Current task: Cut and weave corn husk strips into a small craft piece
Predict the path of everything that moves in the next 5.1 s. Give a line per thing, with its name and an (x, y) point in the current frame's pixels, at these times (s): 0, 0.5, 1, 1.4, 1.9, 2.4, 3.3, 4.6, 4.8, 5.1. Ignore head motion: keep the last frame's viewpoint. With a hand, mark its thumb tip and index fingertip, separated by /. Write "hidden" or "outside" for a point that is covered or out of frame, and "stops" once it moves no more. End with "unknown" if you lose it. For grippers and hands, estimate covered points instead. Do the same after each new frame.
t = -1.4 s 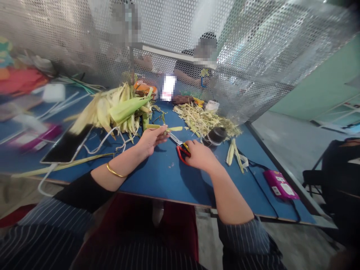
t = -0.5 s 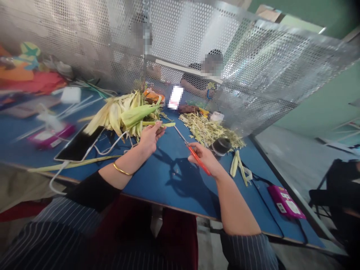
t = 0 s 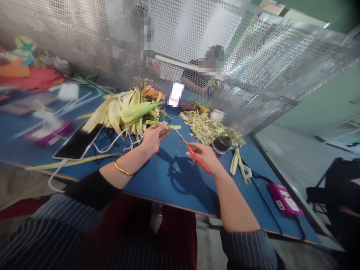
scissors with red and yellow handles: (191, 149) (192, 150) (193, 151) (202, 142) (203, 142) (203, 143) (205, 146) (209, 143) (206, 144) (205, 144)
small woven corn husk craft piece: (164, 126) (164, 126) (163, 125) (167, 126) (170, 128) (173, 130) (183, 152) (185, 147) stops
left hand: (167, 124)/(165, 125) (167, 124)/(166, 125) (166, 122)/(165, 124) (172, 127)/(170, 129) (172, 129)/(171, 129) (174, 132)/(172, 131) (183, 152)/(184, 143) (183, 138)/(183, 143) (187, 148)/(186, 147) (187, 147)/(184, 147)
right hand: (185, 153)/(185, 146) (186, 152)/(185, 147) (186, 153)/(186, 149) (195, 146)/(194, 139) (193, 146)/(196, 138) (195, 145)/(198, 137) (191, 148)/(196, 140) (195, 145)/(197, 138) (192, 146)/(194, 139) (191, 145)/(194, 139)

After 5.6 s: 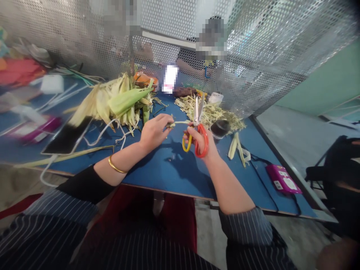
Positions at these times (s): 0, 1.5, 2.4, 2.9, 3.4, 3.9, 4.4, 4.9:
scissors with red and yellow handles: (196, 128) (195, 131) (189, 143) stops
small woven corn husk craft piece: (173, 124) (169, 123) (176, 132) (172, 127) (160, 118) (168, 125) (185, 132) (181, 129)
left hand: (171, 127)/(174, 124) (173, 126)/(169, 124) (178, 138)/(179, 130) (176, 131)/(175, 127) (166, 121)/(163, 120) (175, 128)/(171, 127) (181, 141)/(181, 118) (183, 137)/(183, 132)
right hand: (189, 127)/(190, 125) (191, 135)/(197, 132) (178, 137)/(180, 137) (182, 134)/(184, 137) (190, 150)/(194, 153) (183, 130)/(182, 131) (193, 134)/(191, 128) (192, 127)/(187, 126)

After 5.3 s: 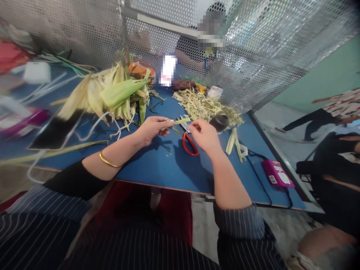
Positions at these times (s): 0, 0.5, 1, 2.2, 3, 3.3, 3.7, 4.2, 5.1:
scissors with red and yellow handles: (188, 137) (189, 135) (191, 121) (179, 134) stops
small woven corn husk craft piece: (173, 124) (166, 120) (164, 115) (161, 109) stops
left hand: (176, 123)/(173, 126) (167, 117)/(167, 119) (164, 114)/(162, 115) (165, 114)/(162, 111) stops
right hand: (190, 128)/(191, 129) (193, 144)/(196, 134) (193, 128)/(194, 121) (170, 135)/(172, 130) (170, 135)/(172, 130) (170, 134)/(171, 130) (171, 134)/(171, 133) (170, 134)/(172, 134) (170, 135)/(172, 136)

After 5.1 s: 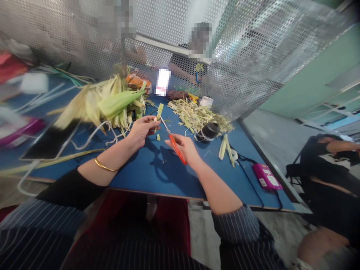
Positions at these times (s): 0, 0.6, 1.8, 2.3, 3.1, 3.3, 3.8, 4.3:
scissors with red and yellow handles: (173, 140) (180, 135) (180, 147) stops
small woven corn husk craft piece: (157, 119) (157, 120) (172, 132) (172, 135) (170, 138) (172, 138) stops
left hand: (162, 123)/(157, 120) (162, 121)/(157, 121) (170, 123)/(174, 132) (175, 133)/(172, 135) (176, 135)/(171, 138) (177, 138)/(174, 141) (178, 142)/(170, 146) (177, 141)/(170, 146)
right hand: (166, 142)/(167, 143) (176, 136)/(180, 133) (180, 131)/(179, 134) (177, 133)/(177, 136) (172, 139)/(175, 135) (173, 138)/(177, 135) stops

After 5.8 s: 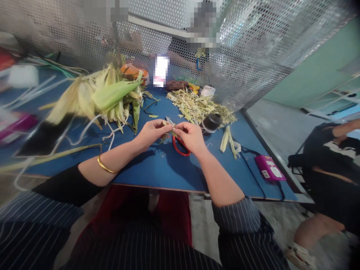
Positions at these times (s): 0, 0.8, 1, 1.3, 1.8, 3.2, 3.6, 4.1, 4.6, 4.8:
scissors with red and yellow handles: (179, 141) (180, 132) (184, 120) (174, 128) (171, 131) (170, 131) (171, 131) (182, 121) (179, 126) (178, 126)
small woven corn husk craft piece: (170, 127) (161, 117) (157, 112) (151, 107) (152, 107) (152, 107) (152, 108) (157, 112) stops
left hand: (175, 127)/(172, 130) (160, 114)/(158, 115) (157, 110)/(154, 112) (151, 106)/(148, 107) (151, 108)/(149, 107) (153, 109)/(150, 109) (154, 109)/(151, 109) (155, 109)/(152, 110) (155, 107)/(153, 109) (156, 108)/(157, 109)
right hand: (173, 130)/(175, 132) (184, 138)/(184, 129) (181, 128)/(180, 118) (182, 129)/(172, 127) (173, 132)/(169, 133) (166, 136)/(170, 133) (167, 135)/(170, 134) (178, 125)/(179, 119) (174, 130)/(175, 124) (174, 133)/(175, 123)

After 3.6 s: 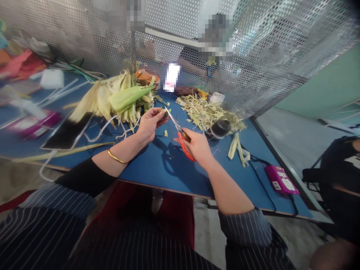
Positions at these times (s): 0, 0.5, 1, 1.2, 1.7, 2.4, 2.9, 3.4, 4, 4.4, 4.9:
scissors with red and yellow handles: (181, 134) (193, 126) (190, 129) (189, 129) (192, 127) (192, 127) (191, 128) (197, 130) (189, 143) stops
small woven corn husk craft piece: (164, 112) (168, 115) (166, 112) (166, 113) (173, 123) (180, 128) (181, 129) (177, 126) (178, 125) (180, 128) (221, 94)
left hand: (165, 112)/(162, 112) (166, 112)/(163, 113) (167, 111)/(165, 113) (167, 112)/(168, 113) (172, 120)/(170, 117) (180, 128)/(176, 125) (184, 133)/(180, 130) (178, 126)/(176, 127) (180, 127)/(177, 127) (182, 132)/(179, 134) (157, 107)/(157, 110)
right hand: (176, 138)/(179, 137) (188, 128)/(188, 123) (183, 134)/(184, 127) (183, 136)/(185, 127) (183, 131)/(188, 124) (182, 130)/(189, 123) (181, 133)/(187, 124) (187, 129)/(190, 126) (188, 140)/(191, 135) (181, 133)/(182, 135) (220, 96)/(226, 92)

